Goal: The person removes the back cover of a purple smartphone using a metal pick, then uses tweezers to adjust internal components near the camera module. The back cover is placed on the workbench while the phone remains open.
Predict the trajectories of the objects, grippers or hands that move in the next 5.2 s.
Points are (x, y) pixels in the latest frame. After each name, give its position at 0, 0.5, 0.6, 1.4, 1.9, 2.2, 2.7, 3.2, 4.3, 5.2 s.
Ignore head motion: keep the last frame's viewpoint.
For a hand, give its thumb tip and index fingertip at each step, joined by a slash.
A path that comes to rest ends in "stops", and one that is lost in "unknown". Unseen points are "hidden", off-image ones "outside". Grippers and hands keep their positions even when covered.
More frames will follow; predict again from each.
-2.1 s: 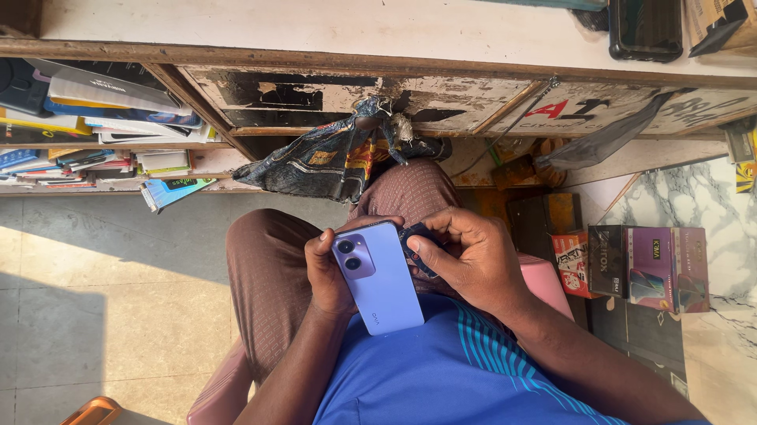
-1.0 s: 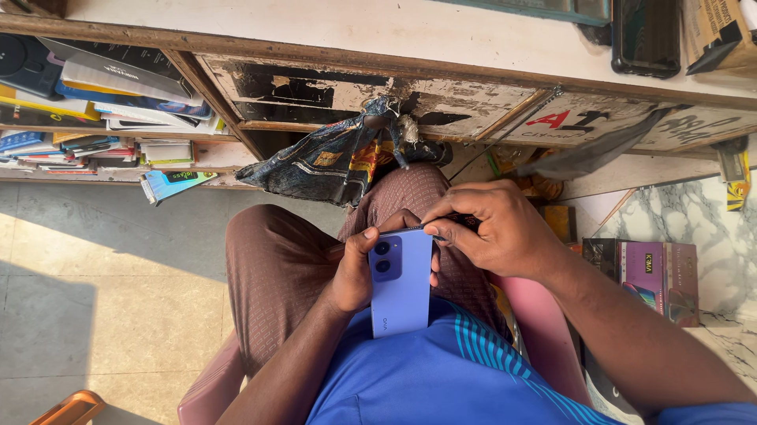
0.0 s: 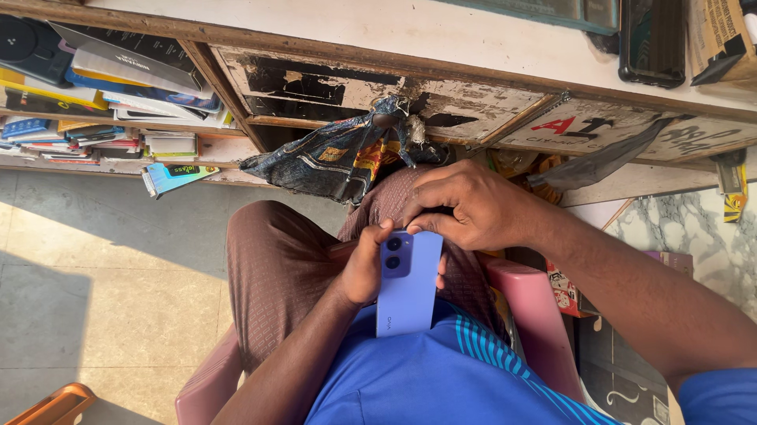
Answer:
purple smartphone: (408, 282) (408, 283) (408, 283) (418, 278) (431, 286) (433, 280) (432, 285) (428, 288) (428, 276) (421, 274)
phone back cover: (408, 283) (408, 284) (408, 284) (418, 279) (432, 287) (433, 281) (432, 287) (429, 290) (428, 277) (421, 275)
thin dark pry pick: hidden hidden hidden (418, 215) hidden hidden hidden hidden (454, 210) (476, 235)
left hand: (385, 219)/(438, 252) (355, 211)/(437, 248) (356, 211)/(438, 245) (390, 217)/(450, 254) (428, 226)/(478, 265) (431, 224)/(475, 256) (426, 221)/(475, 258) (377, 210)/(468, 257) (406, 222)/(467, 262) (397, 224)/(449, 246)
right hand: (411, 231)/(408, 222) (398, 229)/(396, 223) (391, 234)/(387, 223) (420, 223)/(413, 213) (431, 241)/(431, 235) (426, 247)/(427, 233) (423, 251)/(409, 247) (411, 266)/(399, 264) (456, 217)/(447, 204) (470, 239)/(468, 242)

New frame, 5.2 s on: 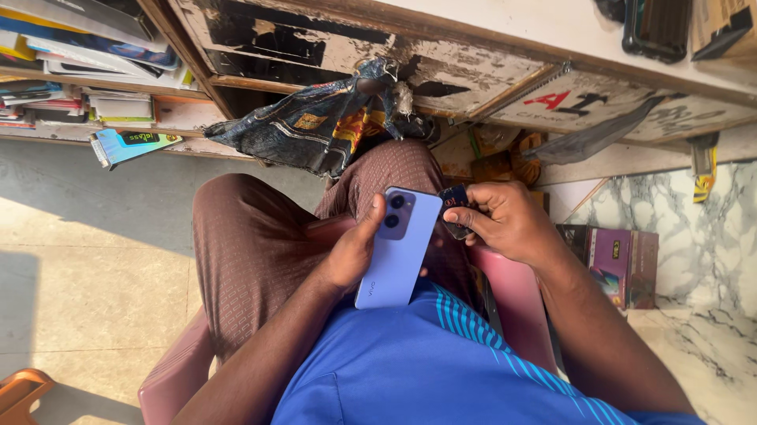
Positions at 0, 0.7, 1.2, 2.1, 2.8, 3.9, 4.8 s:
purple smartphone: (399, 249) (370, 236) (349, 210) (348, 198) (384, 263) (379, 241) (370, 242)
phone back cover: (399, 250) (370, 237) (350, 211) (350, 199) (386, 268) (392, 292) (399, 272)
thin dark pry pick: (455, 210) (419, 284) (403, 273) (390, 272) (445, 212) hidden hidden
left hand: (375, 198)/(428, 221) (320, 191)/(385, 186) (286, 186)/(352, 150) (293, 204)/(342, 136) (390, 238)/(424, 238) (380, 254)/(388, 252) (396, 275)/(398, 233)
right hand: (449, 214)/(447, 217) (406, 287)/(440, 280) (392, 267)/(393, 280) (382, 264)/(380, 285) (447, 222)/(440, 201) (449, 292)/(437, 279) (471, 245)/(454, 243)

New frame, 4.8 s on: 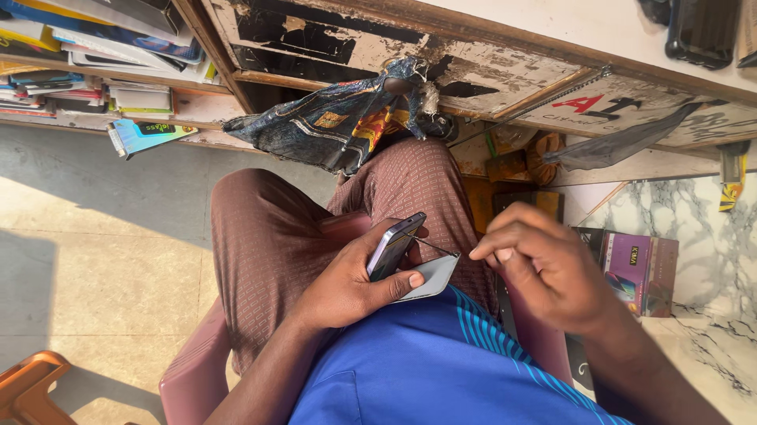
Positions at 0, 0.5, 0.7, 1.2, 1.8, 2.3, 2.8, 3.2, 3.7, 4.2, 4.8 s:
black adhesive strip: (438, 248) (457, 265) (460, 267) (422, 268) (437, 236) (473, 244) (609, 139) hidden hidden hidden hidden
left hand: (422, 283)/(422, 239) (435, 305)/(426, 239) (436, 305)/(427, 235) (429, 303)/(426, 242) (416, 295)/(411, 230) (427, 301)/(417, 229) (430, 308)/(421, 230) stops
right hand: (498, 255)/(481, 253) (470, 279)/(461, 261) (468, 307)/(459, 257) (432, 282)/(436, 273) (453, 281)/(434, 218) (489, 253)/(492, 229) (618, 139)/(616, 141) (480, 292)/(457, 257) (469, 270)/(479, 252) (476, 262)/(481, 251) (472, 270)/(451, 263)

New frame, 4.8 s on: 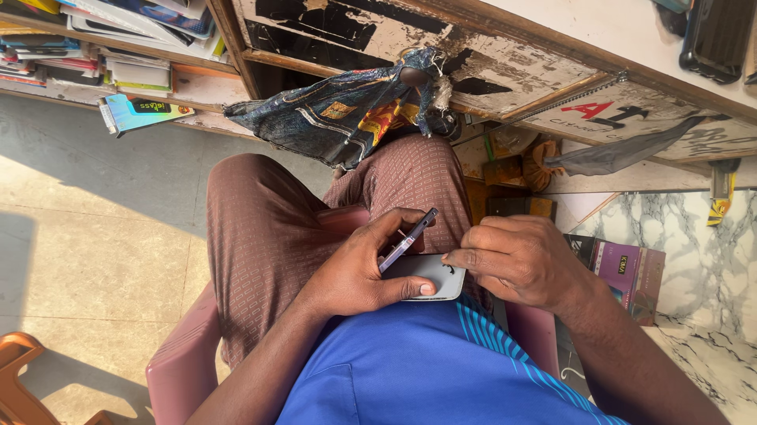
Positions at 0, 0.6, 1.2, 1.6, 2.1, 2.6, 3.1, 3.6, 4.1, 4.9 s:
purple smartphone: (407, 241) (406, 240) (409, 242) (404, 238) (384, 229) (355, 226) (263, 202) (317, 240) (335, 230) (290, 221)
phone back cover: (426, 275) (426, 275) (430, 276) (425, 273) (421, 301) (438, 301) (479, 274) (433, 241) (391, 236) (342, 213)
left hand: (435, 296)/(427, 222) (433, 298)/(425, 222) (436, 297)/(427, 224) (431, 294)/(423, 222) (415, 266)/(411, 207) (361, 222)/(386, 175) (249, 184)/(280, 146) (316, 232)/(344, 189) (363, 246)/(369, 188) (294, 221)/(308, 168)
right hand: (471, 265)/(451, 256) (465, 277)/(484, 250) (600, 242)/(555, 250) (461, 281)/(450, 243) (482, 301)/(468, 293) (498, 312)/(481, 294) (541, 280)/(528, 270) (494, 283)/(504, 273) (406, 294)/(410, 242) (453, 268)/(460, 263)

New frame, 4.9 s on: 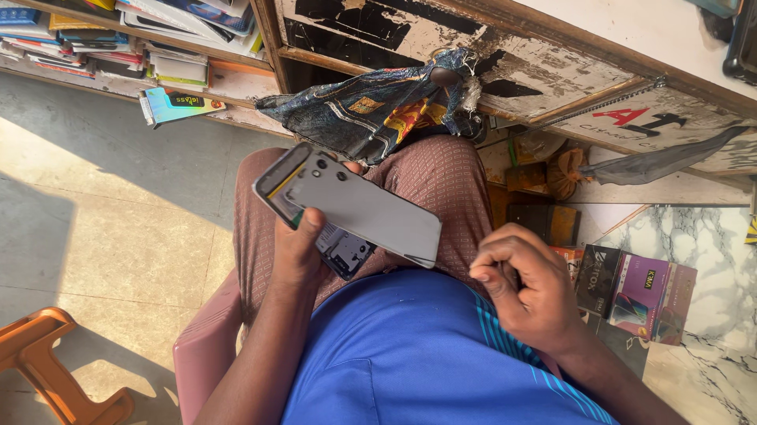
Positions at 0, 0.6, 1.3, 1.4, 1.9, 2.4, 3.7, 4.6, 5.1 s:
purple smartphone: (313, 215) (278, 209) (319, 234) (323, 234) (343, 236) (352, 238) (390, 239) (393, 238) (399, 239)
phone back cover: (364, 210) (322, 199) (370, 248) (375, 252) (390, 251) (398, 254) (427, 259) (429, 257) (433, 262)
thin dark pry pick: hidden hidden hidden hidden hidden hidden (478, 195) (503, 180) (468, 209)
left hand: (318, 215)/(333, 166) (269, 210)/(285, 159) (323, 255)/(361, 191) (332, 258)/(365, 194) (355, 259)/(376, 206) (366, 261)/(381, 204) (404, 253)/(420, 200) (412, 252)/(427, 203) (423, 248)/(428, 214)
right hand: (472, 271)/(478, 267) (549, 246)/(556, 246) (428, 243)/(440, 216) (414, 241)/(429, 209) (414, 199)/(421, 171) (412, 189)/(420, 160) (427, 202)/(432, 173) (452, 181)/(461, 139) (429, 202)/(441, 178)

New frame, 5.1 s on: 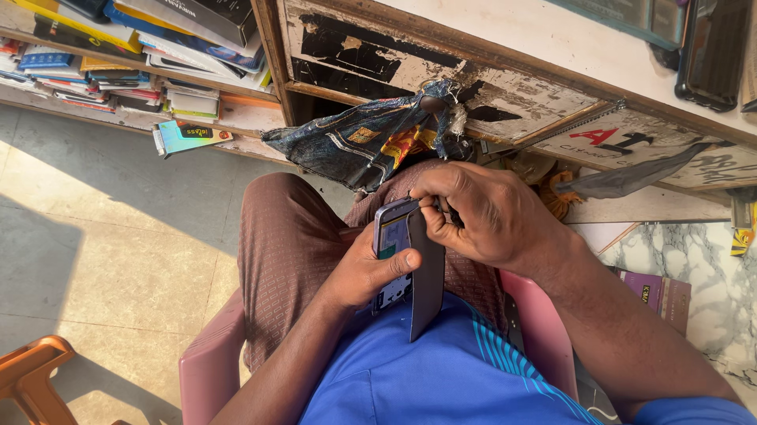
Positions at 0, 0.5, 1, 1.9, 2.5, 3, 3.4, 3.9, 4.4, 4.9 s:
purple smartphone: (395, 250) (390, 249) (345, 243) (326, 249) (326, 254) (320, 256) (333, 255) (343, 251) (328, 253) (338, 253)
phone back cover: (427, 272) (424, 265) (384, 253) (367, 259) (365, 267) (360, 266) (371, 269) (378, 271) (368, 270) (377, 274)
thin dark pry pick: (454, 215) (479, 190) (500, 185) hidden hidden hidden hidden hidden hidden hidden
left hand: (417, 257)/(422, 228) (410, 258)/(425, 219) (355, 238)/(385, 200) (332, 252)/(357, 219) (331, 257)/(368, 213) (320, 254)/(363, 208) (345, 265)/(372, 223) (368, 282)/(369, 209) (343, 269)/(369, 223) (356, 275)/(367, 223)
right hand: (419, 211)/(428, 187) (447, 190)/(454, 157) (459, 192)/(471, 187) (378, 236)/(372, 210) (430, 177)/(439, 177) (416, 181)/(416, 181) (382, 206)/(381, 195) (380, 204)/(394, 199) (390, 192)/(395, 201) (385, 205)/(380, 201)

